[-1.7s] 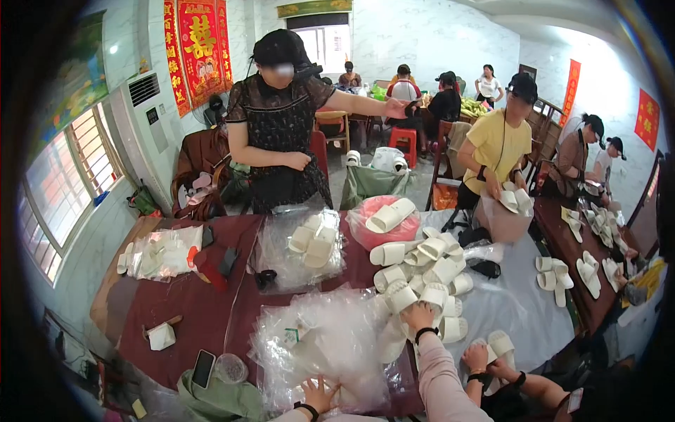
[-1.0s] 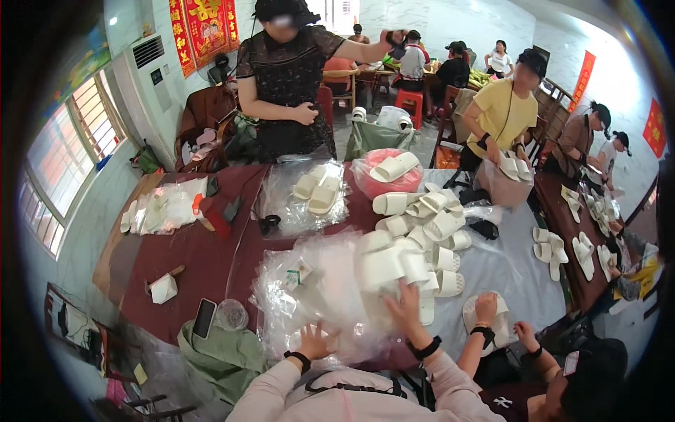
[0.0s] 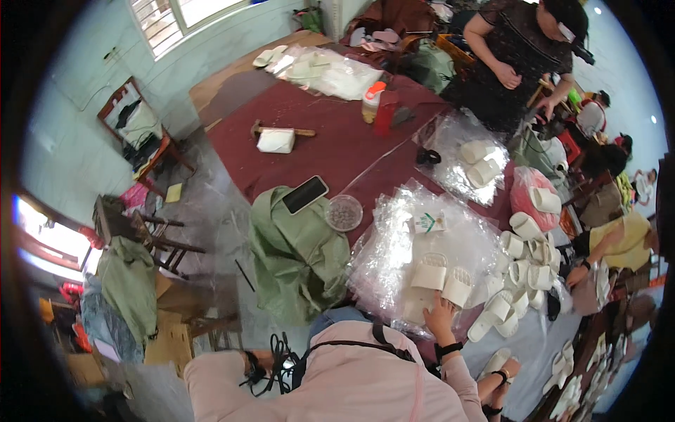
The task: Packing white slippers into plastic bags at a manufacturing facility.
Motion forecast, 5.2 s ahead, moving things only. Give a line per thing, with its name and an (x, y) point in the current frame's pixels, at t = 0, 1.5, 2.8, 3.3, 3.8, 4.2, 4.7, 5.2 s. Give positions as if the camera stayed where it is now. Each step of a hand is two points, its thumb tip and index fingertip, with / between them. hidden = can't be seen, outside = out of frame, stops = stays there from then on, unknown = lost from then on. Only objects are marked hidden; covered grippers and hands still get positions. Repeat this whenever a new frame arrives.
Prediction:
pair of white slippers: (441, 285) (420, 346) (415, 312) (430, 312) (428, 309) (426, 307) (433, 319) (420, 335)
left hand: (289, 352)/(288, 358) (381, 305)/(395, 295) (419, 272)/(425, 274) (418, 292)/(431, 292) (415, 291)/(430, 285) (412, 303)/(433, 296) (433, 271)/(441, 269) (424, 272)/(437, 268)
right hand: (425, 311)/(439, 290) (426, 354)/(424, 347) (419, 319)/(419, 309) (409, 313)/(417, 308) (413, 306)/(419, 304) (404, 318)/(411, 313) (421, 331)/(426, 328) (433, 337)/(430, 340)

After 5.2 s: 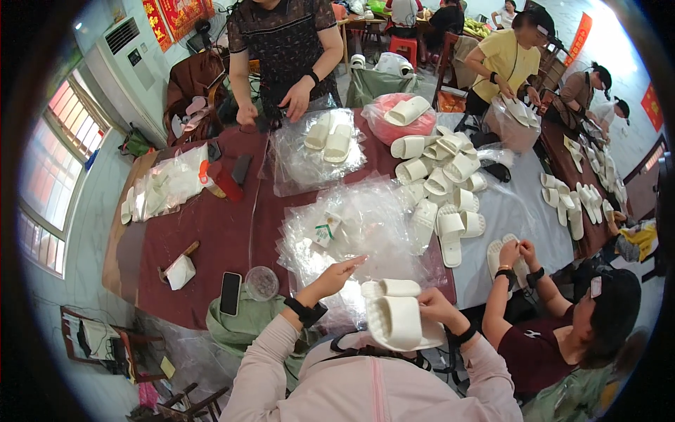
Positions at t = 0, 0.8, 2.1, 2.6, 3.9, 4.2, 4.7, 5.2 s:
pair of white slippers: (399, 314) (391, 289) (380, 285) (382, 285) (382, 282) (408, 274) (397, 265) (371, 279)
clear plastic bag: (353, 269) (354, 268) (354, 271) (357, 273) (376, 270) (390, 263) (390, 259) (376, 265)
green and white paper label: (326, 230) (326, 230) (326, 230) (326, 230) (332, 229) (312, 208) (322, 232) (322, 232)
left hand: (356, 269)/(364, 256) (360, 282)/(367, 266) (365, 294)/(373, 274) (360, 301)/(377, 283) (343, 244)/(324, 234) (320, 223)/(305, 216) (366, 247)/(361, 241) (354, 275)/(353, 268)
right hand: (410, 307)/(412, 310) (381, 294)/(385, 291) (377, 309)/(380, 290) (376, 305)/(377, 292) (381, 290)/(382, 287) (416, 285)/(412, 280) (402, 275)/(401, 271) (360, 303)/(373, 287)

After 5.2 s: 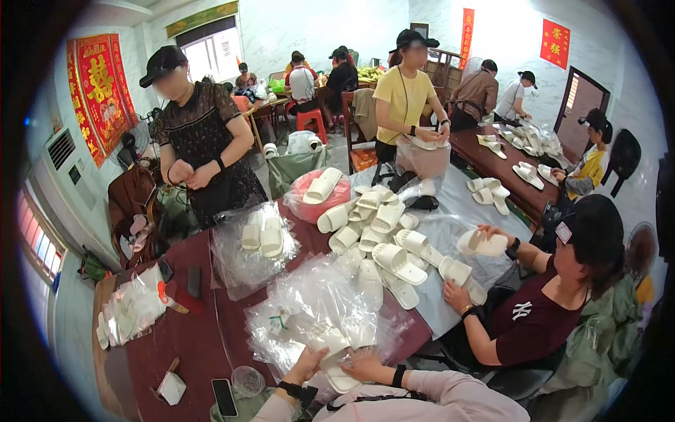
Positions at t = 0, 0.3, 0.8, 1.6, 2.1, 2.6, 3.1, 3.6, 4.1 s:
pair of white slippers: (343, 346) (338, 347) (331, 345) (319, 331) (322, 344) (316, 327) (326, 334) stops
clear plastic bag: (343, 332) (340, 333) (332, 331) (326, 320) (325, 331) (322, 319) (330, 321) (330, 322) (323, 325)
left hand: (326, 348)/(323, 342) (329, 361)/(330, 357) (319, 364)/(325, 361) (311, 349)/(331, 347) (318, 357)/(330, 353) (310, 335)/(319, 333) (320, 350)/(330, 347) (325, 365)/(333, 354) (329, 372)/(333, 356)
right hand: (342, 369)/(348, 352) (349, 369)/(347, 359) (353, 370)/(342, 347) (328, 361)/(325, 328) (355, 340)/(359, 330) (369, 337)/(364, 338) (371, 327)/(371, 311) (354, 334)/(367, 296) (351, 325)/(370, 299)

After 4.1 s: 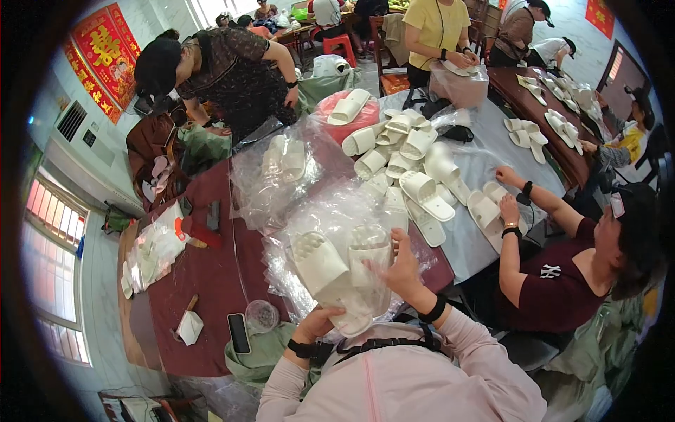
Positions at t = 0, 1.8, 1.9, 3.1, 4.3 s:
pair of white slippers: (340, 274) (351, 283) (352, 281) (345, 263) (364, 329)
clear plastic bag: (340, 258) (357, 261) (358, 261) (357, 264) (361, 329)
left hand: (342, 311)/(348, 293) (344, 304)/(355, 304) (343, 305)/(354, 305) (297, 271)/(319, 284) (371, 342)/(375, 355)
right hand: (370, 261)/(393, 232) (395, 258)/(393, 253) (395, 261)/(393, 257) (386, 252)/(382, 260) (393, 299)/(378, 257)

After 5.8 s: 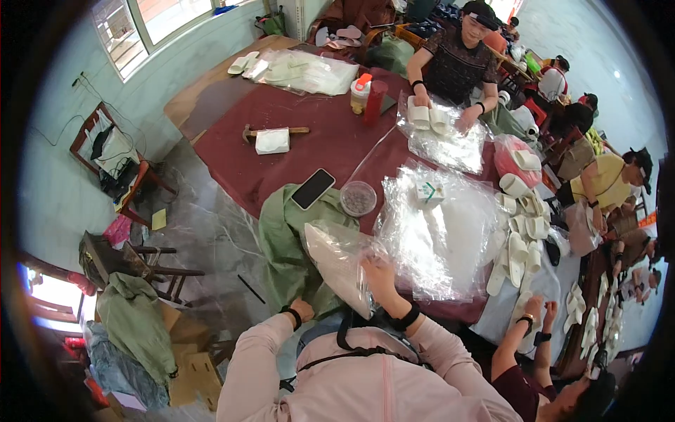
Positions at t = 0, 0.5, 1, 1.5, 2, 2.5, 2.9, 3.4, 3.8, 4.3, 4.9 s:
pair of white slippers: (340, 266) (305, 258) hidden hidden hidden hidden hidden hidden hidden hidden hidden
clear plastic bag: (345, 266) (307, 260) hidden hidden hidden hidden hidden hidden hidden hidden hidden
green woven sack: (301, 253) (305, 255) (313, 248) (314, 229) stops
pair of white slippers: (522, 256) (522, 256) (522, 256) (522, 256) (522, 256) (522, 256) (517, 259) (518, 249) (535, 246) (506, 245) (427, 248)
left hand: (307, 318)/(308, 316) (333, 324)/(334, 319) (339, 314)/(343, 306) (375, 292)/(381, 282) (406, 277)/(419, 263) (415, 274)/(427, 258) (409, 278)/(425, 264) (414, 272)/(424, 265) (425, 272)/(429, 262) (444, 262)/(446, 256) (408, 267)/(416, 259)
right hand: (362, 258)/(361, 256) (319, 281)/(325, 261) (356, 287)/(355, 277) (428, 280)/(434, 272) (452, 273)/(460, 262) (456, 267)/(459, 258) (503, 270)/(511, 273) (508, 260)/(505, 257) (522, 269)/(521, 257) (497, 289)/(494, 270) (422, 280)/(418, 275)

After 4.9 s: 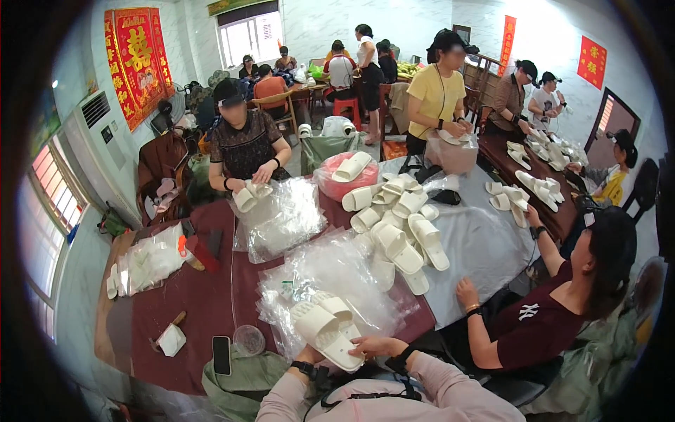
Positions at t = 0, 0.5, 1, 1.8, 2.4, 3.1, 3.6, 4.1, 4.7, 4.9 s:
pair of white slippers: (327, 329) (329, 327) (336, 318) (330, 321) (358, 321) (361, 345) (367, 329) (368, 316) (351, 293) (356, 287)
clear plastic bag: (332, 306) (323, 298) (324, 294) (320, 301) (324, 303) (326, 309) (333, 315) (336, 316) (339, 303) (341, 297)
left hand: (338, 346)/(339, 334) (333, 341)/(338, 334) (346, 343)/(347, 335) (343, 350)/(346, 343) (335, 345)/(332, 334) (329, 331)/(328, 323) (330, 312)/(331, 303) (341, 320)/(341, 306) (359, 330)/(366, 316) (367, 330)/(377, 315)
right hand: (349, 351)/(349, 345) (331, 332)/(333, 324) (338, 312)/(332, 309) (328, 317)/(328, 314) (362, 317)/(351, 315) (362, 340)/(355, 343) (370, 326)/(367, 321) (364, 322)/(362, 316) (346, 305)/(350, 293) (352, 295)/(358, 284)

